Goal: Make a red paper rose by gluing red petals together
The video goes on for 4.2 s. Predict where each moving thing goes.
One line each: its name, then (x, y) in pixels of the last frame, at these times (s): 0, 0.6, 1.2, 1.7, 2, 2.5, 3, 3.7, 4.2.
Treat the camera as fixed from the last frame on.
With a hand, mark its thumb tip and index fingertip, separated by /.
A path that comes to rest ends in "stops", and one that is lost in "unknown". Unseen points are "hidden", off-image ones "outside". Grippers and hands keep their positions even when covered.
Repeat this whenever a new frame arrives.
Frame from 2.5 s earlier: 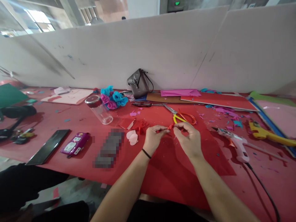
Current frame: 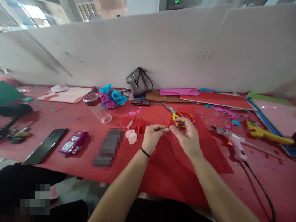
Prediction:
left hand: (171, 129)/(168, 129) (172, 131)/(169, 131) (168, 129)/(167, 129) (165, 129)/(166, 128) (164, 128)/(165, 127) (165, 127)/(163, 127) (166, 127)/(162, 127) (169, 130)/(164, 128) (169, 130)/(165, 128)
right hand: (171, 126)/(174, 122) (172, 126)/(174, 127) (171, 127)/(171, 128) (171, 128)/(169, 127) (172, 128)/(169, 128) (172, 128)/(170, 127) (171, 128)/(171, 129) stops

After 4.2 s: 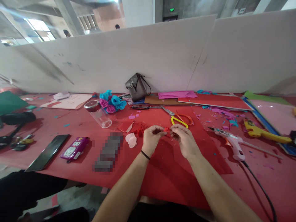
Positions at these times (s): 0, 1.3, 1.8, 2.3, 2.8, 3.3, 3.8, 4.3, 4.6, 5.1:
red paper rose bud: (166, 130) (168, 130) (162, 126) (160, 127) (158, 128) (162, 126) (162, 128) (164, 128) (164, 126) (160, 126)
left hand: (167, 133)/(164, 131) (168, 134)/(166, 132) (165, 131)/(164, 130) (157, 125)/(158, 131) (156, 129)/(157, 131) (165, 130)/(162, 129) (164, 132)/(162, 132) (166, 134)/(162, 132) (165, 132)/(164, 131) (164, 130)/(160, 129)
right hand: (171, 129)/(171, 131) (171, 129)/(171, 131) (163, 133)/(161, 133) (164, 133)/(163, 134) (164, 133)/(163, 133) (163, 133)/(162, 134) (162, 135)/(159, 135) (161, 135)/(159, 134) (162, 135)/(157, 134) (176, 132)/(175, 137)

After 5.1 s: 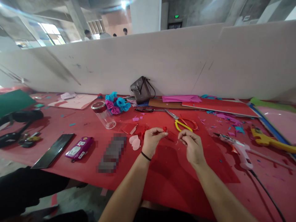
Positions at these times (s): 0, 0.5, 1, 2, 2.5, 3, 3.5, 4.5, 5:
red paper rose bud: (165, 129) (170, 132) (172, 134) (173, 132) (171, 131) (169, 128) (170, 129) (163, 124) (169, 131)
left hand: (169, 133)/(164, 133) (171, 136)/(170, 136) (167, 135)/(170, 135) (170, 136)/(171, 133) (171, 135)/(170, 133) (171, 135)/(169, 134) (172, 136)/(171, 130) (167, 131)/(163, 130) (172, 135)/(171, 134)
right hand: (182, 137)/(180, 141) (175, 133)/(174, 136) (175, 134)/(175, 138) (175, 133)/(176, 137) (178, 133)/(178, 135) (175, 135)/(174, 134) (169, 136)/(167, 136) (168, 136)/(168, 135) (169, 136)/(167, 139)

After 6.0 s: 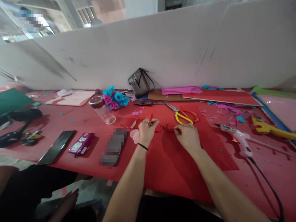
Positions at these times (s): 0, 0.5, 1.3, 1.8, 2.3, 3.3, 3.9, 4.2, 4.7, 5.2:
red paper rose bud: (151, 118) (180, 140) (135, 116) (151, 117) (161, 116) (175, 125) (174, 122) stops
red paper petal: (168, 128) (168, 128) (168, 128) (168, 128) (168, 128) (178, 121) (177, 121) (177, 122) (179, 120) (177, 124)
left hand: (157, 122)/(156, 124) (170, 139)/(179, 138) (134, 122)/(134, 118) (165, 124)/(164, 122) (165, 120)/(163, 124) (174, 127)/(172, 128) (176, 126)/(174, 129) (174, 126)/(173, 128) (174, 126)/(173, 125) (173, 126)/(172, 125)
right hand: (176, 130)/(174, 131) (175, 124)/(176, 131) (181, 125)/(179, 120) (168, 128)/(167, 121) (177, 122)/(176, 122) (181, 119)/(181, 121) (178, 120)/(178, 125) (179, 120)/(177, 127) (182, 119)/(180, 126) (180, 120)/(178, 130)

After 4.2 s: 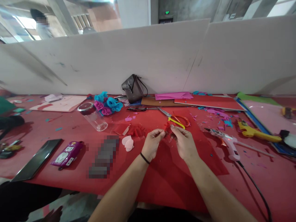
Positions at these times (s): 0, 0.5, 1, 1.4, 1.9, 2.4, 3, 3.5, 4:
left hand: (167, 132)/(166, 134) (166, 132)/(166, 132) (166, 132)/(165, 131) (165, 132)/(165, 129) (166, 132)/(164, 129) (165, 131)/(163, 129) (166, 133)/(163, 131) (165, 133)/(163, 131) (166, 133)/(165, 130)

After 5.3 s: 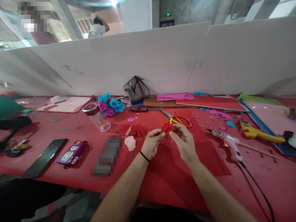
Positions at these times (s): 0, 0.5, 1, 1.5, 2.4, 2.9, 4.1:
red paper rose bud: (165, 128) (159, 127) (155, 132) (157, 134) (171, 140) (168, 144) (169, 141)
red paper petal: (169, 128) (169, 138) (174, 154) (174, 154) (174, 154) hidden hidden
pink hot glue gun: (231, 144) (231, 144) (231, 144) (222, 147) (203, 156) (187, 157) (192, 155)
left hand: (167, 135)/(164, 132) (161, 133)/(158, 131) (156, 139)/(153, 138) (157, 141)/(156, 140) (168, 145)/(169, 143) stops
right hand: (170, 132)/(170, 128) (175, 136)/(172, 134) (220, 146)/(222, 144) unknown

